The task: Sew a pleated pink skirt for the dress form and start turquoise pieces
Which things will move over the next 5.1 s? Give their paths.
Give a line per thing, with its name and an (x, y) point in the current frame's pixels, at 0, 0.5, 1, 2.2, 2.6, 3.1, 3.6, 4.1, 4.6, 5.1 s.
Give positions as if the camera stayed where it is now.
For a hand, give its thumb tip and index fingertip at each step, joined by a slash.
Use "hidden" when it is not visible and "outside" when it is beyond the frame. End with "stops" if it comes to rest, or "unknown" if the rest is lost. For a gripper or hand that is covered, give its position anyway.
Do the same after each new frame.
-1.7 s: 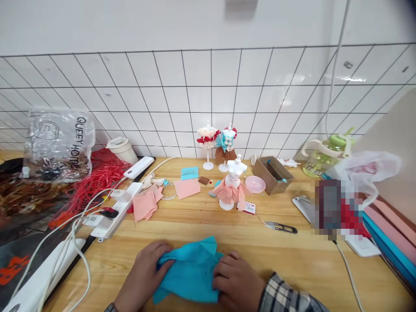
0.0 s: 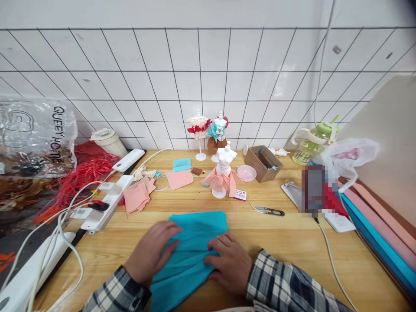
large turquoise fabric sheet: (188, 253) (190, 252) (188, 234) (193, 228) (192, 234) (183, 229) (174, 223) (183, 248) (184, 248) (186, 244)
left hand: (174, 236)/(180, 222) (174, 246)/(182, 238) (165, 248)/(170, 224) (191, 243)/(194, 225) (176, 228)/(170, 210) (168, 224)/(167, 213) (136, 227)/(141, 222) (162, 253)/(167, 245) (171, 230)/(173, 225) (176, 232)/(171, 220)
right hand: (209, 275)/(205, 261) (216, 278)/(210, 271) (207, 217)/(205, 210) (195, 243)/(193, 217) (210, 226)/(213, 203) (212, 216)/(211, 208) (209, 204)/(206, 202) (201, 241)/(195, 228) (201, 278)/(192, 245) (203, 271)/(199, 250)

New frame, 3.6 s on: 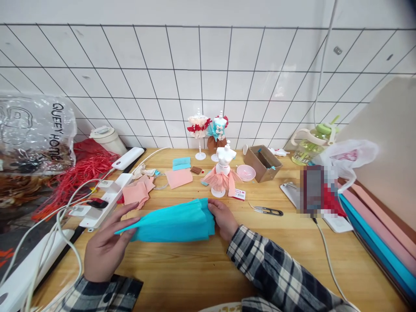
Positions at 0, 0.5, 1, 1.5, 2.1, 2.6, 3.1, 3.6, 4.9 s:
large turquoise fabric sheet: (172, 222) (180, 247) (181, 247) (184, 244) (186, 243) (190, 239) (190, 239) (192, 233) (188, 234)
left hand: (133, 226)/(139, 221) (159, 252)/(164, 244) (169, 230)/(171, 225) (174, 231)/(169, 219) (189, 227)/(196, 208) (173, 209)/(170, 199) (178, 200)/(174, 199) (198, 245)/(204, 232) (180, 198)/(175, 197)
right hand: (207, 204)/(205, 201) (199, 241)/(193, 227) (199, 278)/(190, 244) (200, 270)/(196, 250) (205, 263)/(201, 233) (208, 225)/(203, 214) (209, 219)/(205, 212) (211, 217)/(209, 214) (217, 222)/(213, 217)

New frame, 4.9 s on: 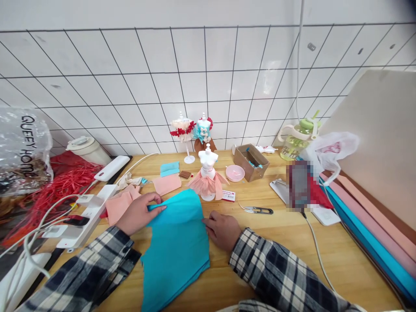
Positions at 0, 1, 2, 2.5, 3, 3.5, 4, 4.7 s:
large turquoise fabric sheet: (176, 245) (183, 255) (185, 245) (186, 245) (183, 240) (181, 239) (180, 236) (182, 233)
left hand: (166, 207)/(161, 206) (173, 267)/(177, 253) (188, 247)/(190, 238) (197, 267)/(204, 243) (179, 269)/(181, 261) (172, 261)/(173, 258) (175, 268)/(180, 258) (172, 263)/(172, 247)
right hand: (207, 228)/(204, 224) (214, 247)/(212, 247) (215, 269)/(208, 264) (214, 269)/(213, 271) (206, 247)/(203, 243) (206, 242)/(201, 238) (203, 240)/(202, 233) (207, 243)/(202, 241)

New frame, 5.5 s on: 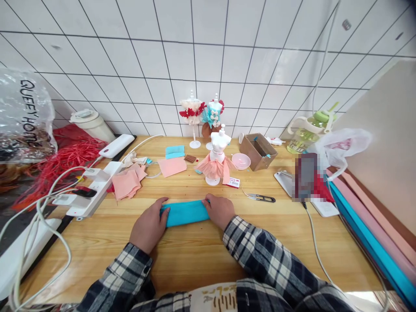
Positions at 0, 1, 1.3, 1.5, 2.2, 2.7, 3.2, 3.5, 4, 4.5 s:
large turquoise fabric sheet: (185, 212) (183, 211) (181, 210) (181, 208) (183, 206) (185, 205) (190, 218) (187, 228) stops
neat stack of pink fabric squares: (172, 166) (172, 166) (172, 166) (172, 166) (172, 166) (175, 164) (180, 194) (182, 213) (191, 221) (188, 227)
left hand: (168, 208)/(166, 198) (191, 213)/(195, 197) (191, 212)/(191, 195) (188, 210)/(187, 195) (169, 162)/(170, 153) (180, 169)/(175, 170) (171, 196)/(170, 197) (172, 209)/(173, 212) (178, 215)/(186, 208) (187, 220)/(193, 217)
right hand: (204, 201)/(207, 204) (188, 219)/(185, 199) (191, 216)/(191, 196) (192, 215)/(192, 196) (204, 212)/(203, 193) (202, 214)/(202, 193) (210, 207)/(208, 198) (201, 222)/(198, 193) (200, 221)/(196, 206) (201, 228)/(199, 195)

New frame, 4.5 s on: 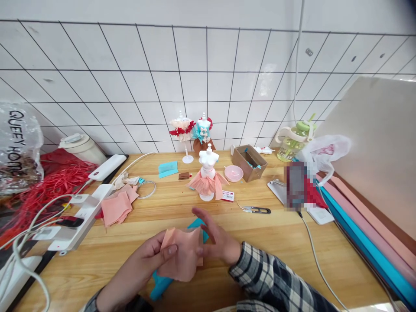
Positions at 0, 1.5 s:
neat stack of pink fabric squares: (181, 253) (122, 243)
right hand: (194, 253)/(192, 215) (197, 240)/(197, 239)

